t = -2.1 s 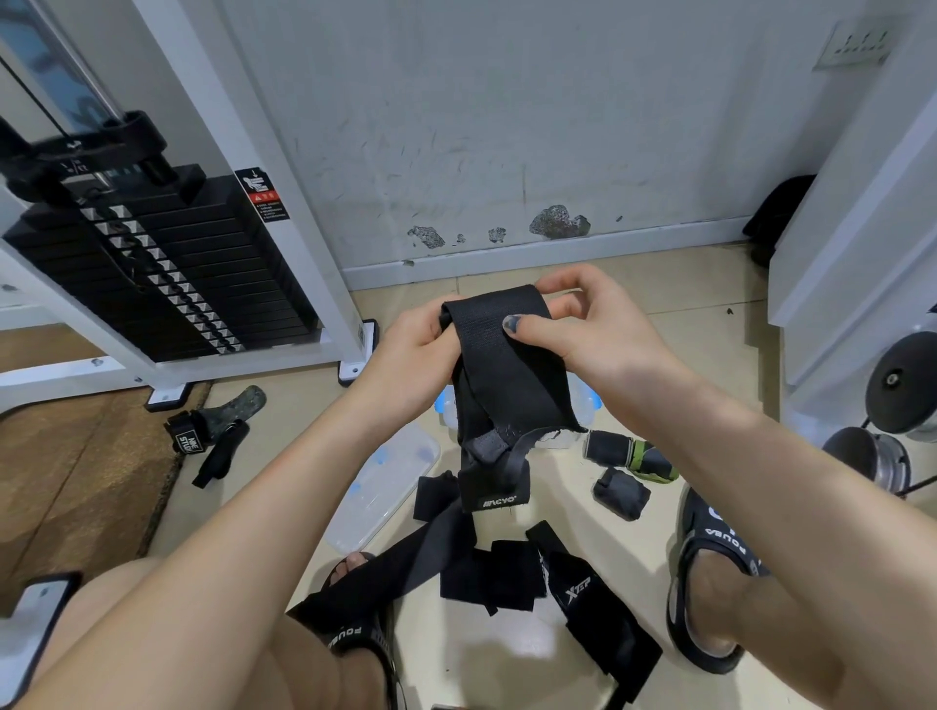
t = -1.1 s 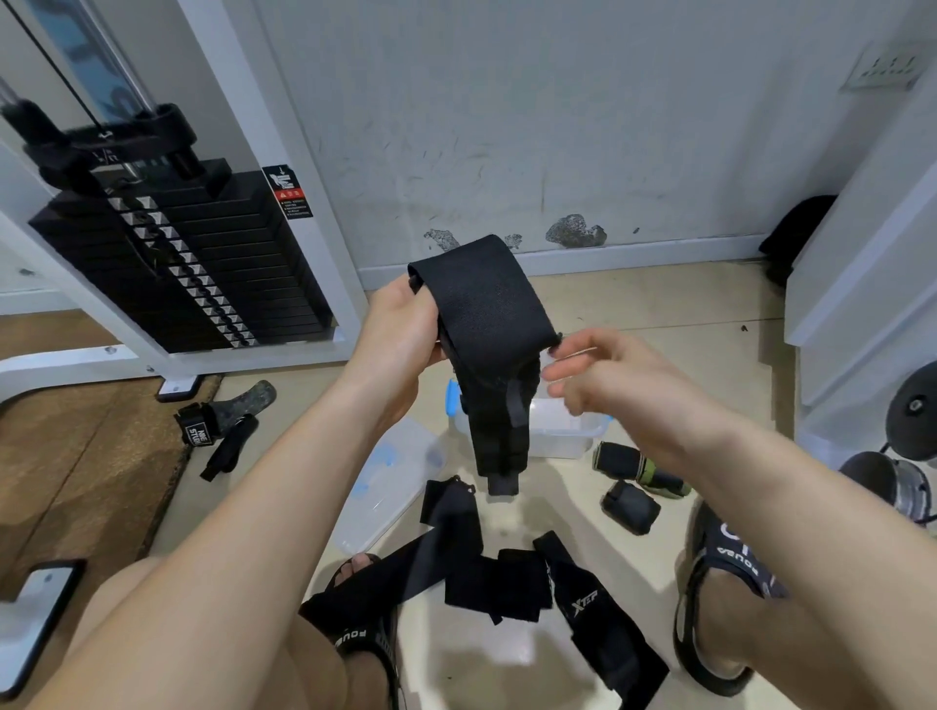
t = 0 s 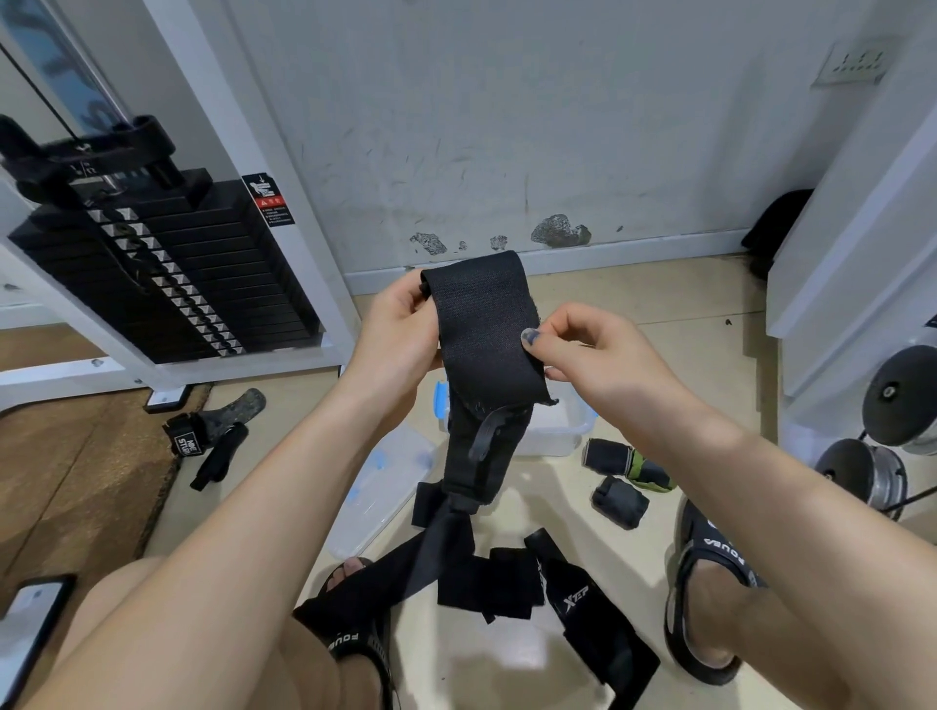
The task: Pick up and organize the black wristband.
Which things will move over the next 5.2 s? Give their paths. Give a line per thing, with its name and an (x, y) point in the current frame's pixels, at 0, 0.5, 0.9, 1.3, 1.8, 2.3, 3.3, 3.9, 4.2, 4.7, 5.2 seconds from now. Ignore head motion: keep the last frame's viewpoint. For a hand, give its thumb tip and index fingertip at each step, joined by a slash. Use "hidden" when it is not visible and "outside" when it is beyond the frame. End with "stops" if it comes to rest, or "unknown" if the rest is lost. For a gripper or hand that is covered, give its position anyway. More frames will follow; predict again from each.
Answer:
black wrist wrap with small white label: (488, 359) (496, 386) (503, 378) (504, 386) (509, 390) (507, 385) (518, 386) (520, 385) (521, 385) (519, 389) (525, 375)
left hand: (456, 297)/(480, 286) (468, 299)/(491, 283) (474, 306)/(506, 303) (464, 279)/(487, 303) (478, 285)/(492, 284) (495, 301)/(495, 286) (492, 294)/(502, 301) (498, 322)/(507, 295) (508, 293)/(519, 307) (506, 332)/(513, 300) (506, 297)/(516, 315)
right hand: (524, 331)/(541, 355) (505, 324)/(512, 310) (509, 330)/(523, 321) (503, 335)/(515, 325) (513, 318)/(506, 300) (520, 303)/(504, 292) (526, 318)/(525, 296) (527, 324)/(521, 295) (527, 327)/(522, 296) (527, 304)/(516, 308) (524, 328)/(525, 295)

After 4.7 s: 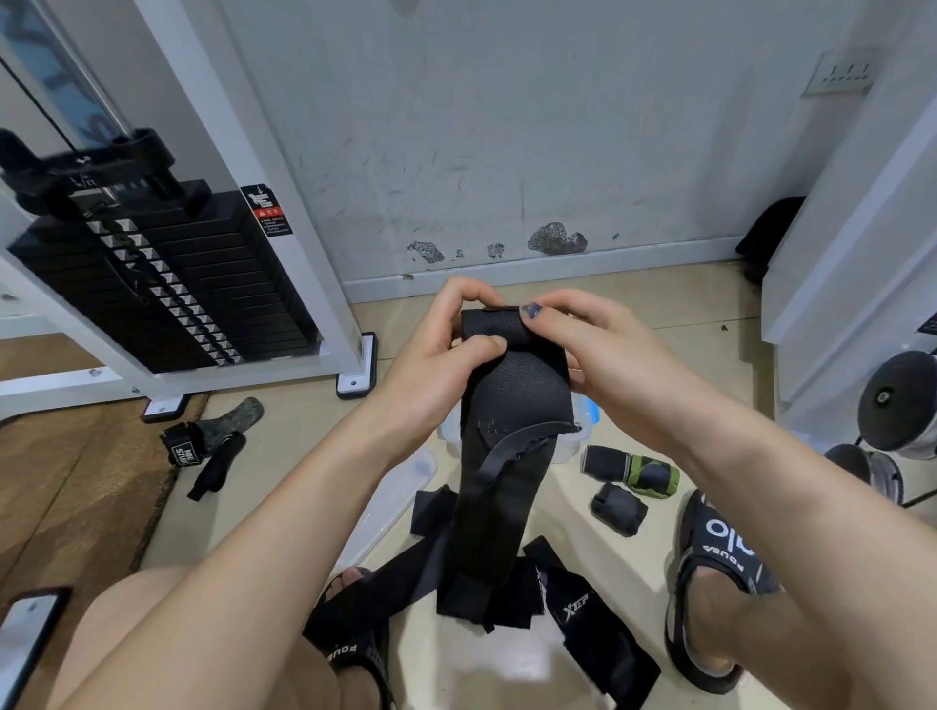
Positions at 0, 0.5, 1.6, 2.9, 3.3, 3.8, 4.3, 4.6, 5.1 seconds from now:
black wrist wrap with small white label: (515, 398) (521, 384) (502, 383) (530, 388) (500, 382) (527, 391) (524, 388) (525, 387) (510, 382)
left hand: (502, 342)/(508, 310) (502, 307)/(512, 324) (497, 319)/(503, 323) (520, 326)/(520, 333) (492, 316)/(494, 315) (516, 338)/(513, 330) (515, 332)/(506, 311) (506, 303)/(513, 317) (498, 332)/(499, 320)
right hand: (522, 314)/(511, 318) (519, 338)/(520, 305) (522, 344)/(515, 310) (583, 270)/(547, 293) (653, 238)/(596, 262) (589, 280)/(546, 310) (536, 303)/(506, 331) (534, 311)/(517, 332) (522, 328)/(515, 320)

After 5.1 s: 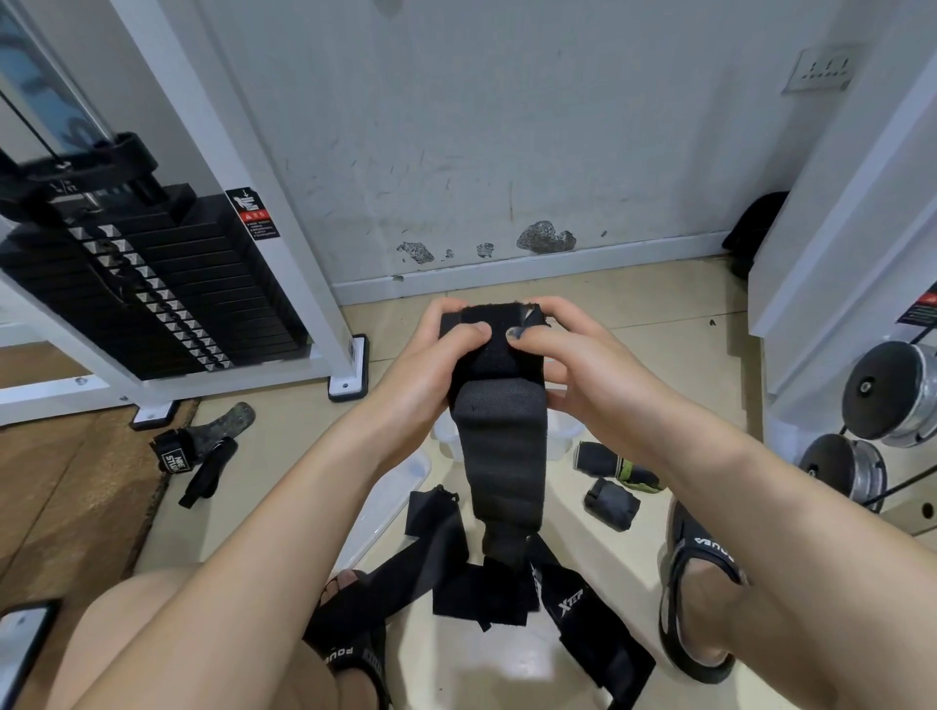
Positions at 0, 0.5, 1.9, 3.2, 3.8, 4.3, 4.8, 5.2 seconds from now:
left hand: (485, 331)/(486, 319) (491, 308)/(489, 325) (488, 338)/(491, 324) (478, 320)/(492, 326) (481, 357)/(487, 325) (475, 313)/(485, 317) (488, 350)/(478, 305) (491, 359)/(492, 336)
right hand: (509, 326)/(502, 318) (504, 315)/(502, 312) (571, 261)/(535, 290) (498, 340)/(486, 322) (497, 317)/(481, 334) (492, 347)/(490, 311) (501, 314)/(476, 333) (508, 298)/(483, 333)

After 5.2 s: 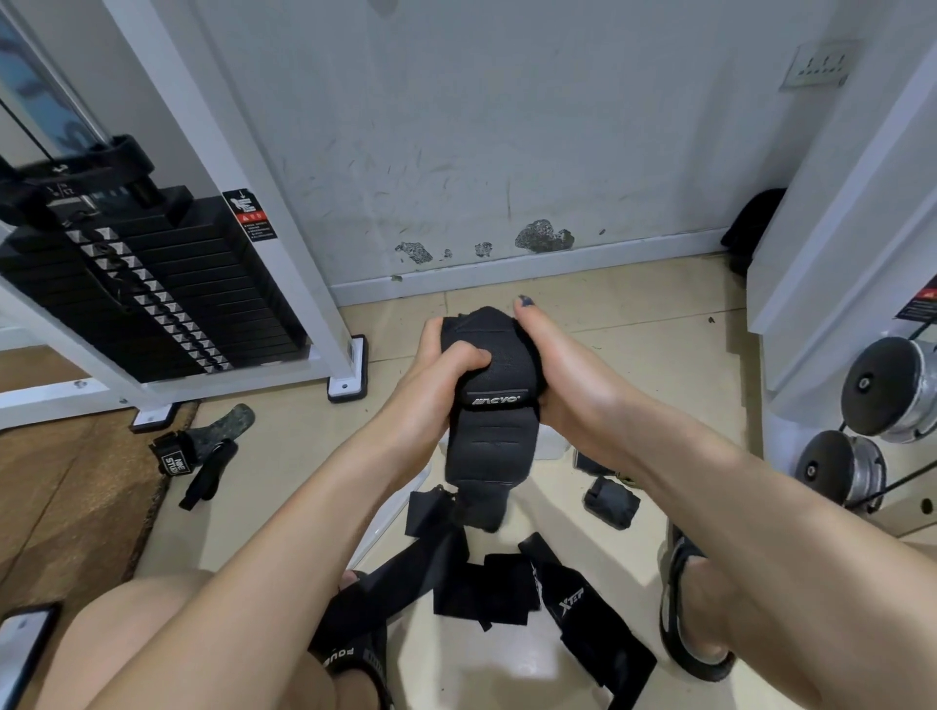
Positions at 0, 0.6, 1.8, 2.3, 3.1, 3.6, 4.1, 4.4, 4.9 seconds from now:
black wrist wrap with small white label: (495, 381) (468, 364) (501, 378) (493, 378) (470, 342) (464, 341) (489, 367) (487, 377) (497, 387)
left hand: (488, 359)/(489, 336) (464, 333)/(465, 314) (497, 352)/(491, 320) (481, 350)/(477, 333) (468, 353)/(454, 313) (468, 371)/(459, 316) (460, 381)/(490, 335) (480, 321)/(493, 335) (485, 331)/(496, 360)
right hand: (505, 298)/(480, 333) (557, 263)/(532, 280) (492, 324)/(496, 331) (485, 322)/(487, 328) (504, 357)/(507, 327) (490, 380)/(490, 347) (500, 338)/(505, 342) (491, 338)/(496, 341) (510, 334)/(508, 358)

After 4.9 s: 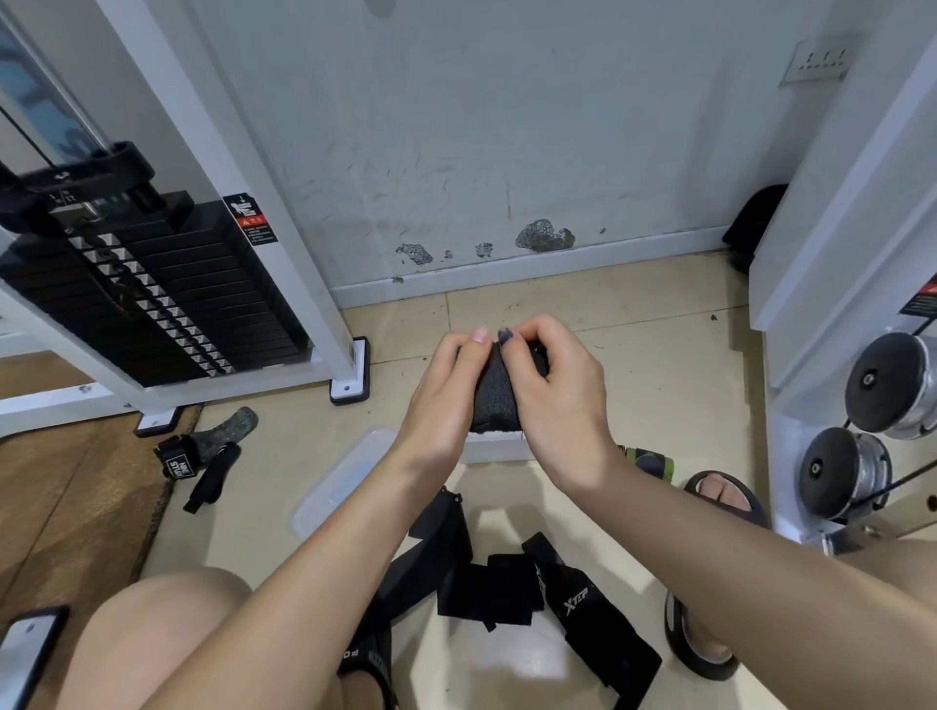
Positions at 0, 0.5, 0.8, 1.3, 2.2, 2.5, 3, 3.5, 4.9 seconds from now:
black wrist wrap with small white label: (496, 388) (552, 431) (573, 489) (578, 490) (566, 465) (565, 489) stops
black XTEP wrist wrap: (489, 590) (489, 590) (489, 590) (489, 590) (511, 583) (505, 581) (453, 582) (446, 517) (458, 501)
black XTEP wrist wrap: (596, 622) (596, 622) (596, 622) (596, 622) (596, 622) (565, 605) (580, 594) (578, 489) (561, 471)
left hand: (484, 332)/(496, 361) (531, 389)/(545, 405) (570, 448)/(573, 461) (509, 515)/(498, 500) (509, 576)/(503, 564) (500, 569)/(487, 566) (471, 531)/(449, 533) (467, 477)/(440, 471) (495, 457)/(419, 447)
right hand: (509, 335)/(507, 359) (575, 366)/(558, 382) (554, 527)/(560, 467) (572, 520)/(588, 486) (567, 503)/(555, 484) (557, 611)/(576, 576) (565, 570)/(558, 561) (564, 448)/(555, 431) (546, 462)/(553, 466)

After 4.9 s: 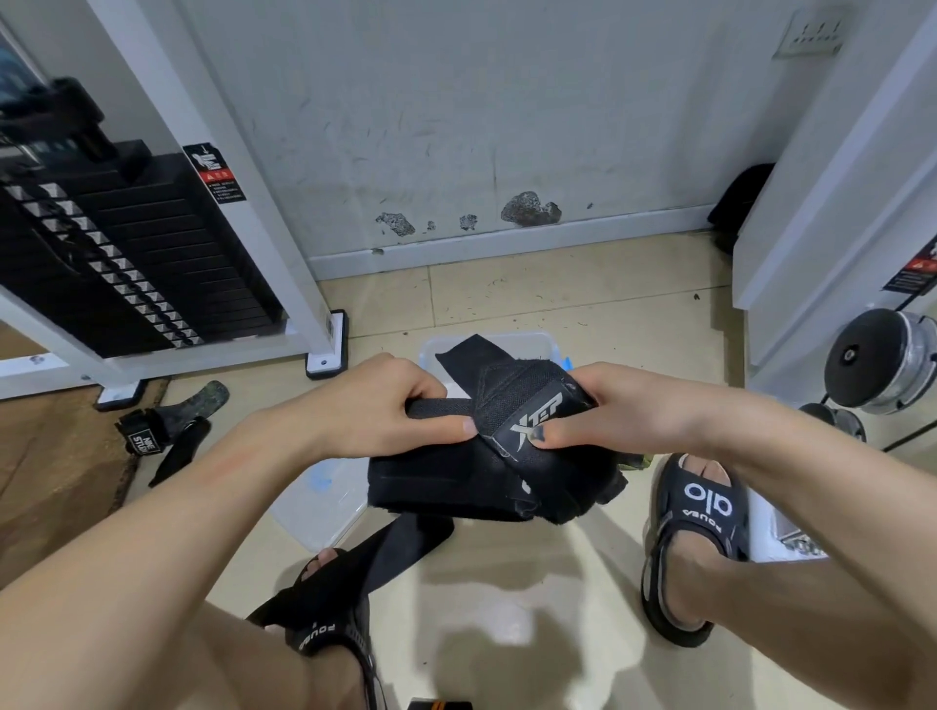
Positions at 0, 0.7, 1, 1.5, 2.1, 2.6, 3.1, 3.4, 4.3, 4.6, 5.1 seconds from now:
black XTEP wrist wrap: (439, 471) (436, 460) (482, 413) (464, 383) (445, 333) (449, 345) (453, 338) (450, 335) (444, 284) (440, 284) (434, 281)
black XTEP wrist wrap: (549, 439) (556, 410) (571, 322) (594, 360) (542, 372) (550, 398) (549, 392) (558, 382) (517, 434) (512, 435) (501, 430)
left hand: (479, 426)/(399, 415) (492, 429)/(492, 429) (473, 406)/(499, 389) (451, 382)/(472, 323) (445, 351)/(420, 286) (453, 336)/(448, 255) (455, 336)/(445, 250) (452, 339)/(444, 246) (426, 295)/(446, 244) (434, 308)/(437, 246) (453, 303)/(426, 243)
right hand: (534, 430)/(541, 434) (520, 372)/(521, 376) (566, 286)/(555, 296) (588, 315)/(576, 300) (538, 293)/(507, 318) (545, 358)/(515, 324) (538, 325)/(507, 306) (547, 311)/(521, 303) (489, 362)/(484, 383) (488, 369)/(483, 388) (490, 377)/(504, 409)

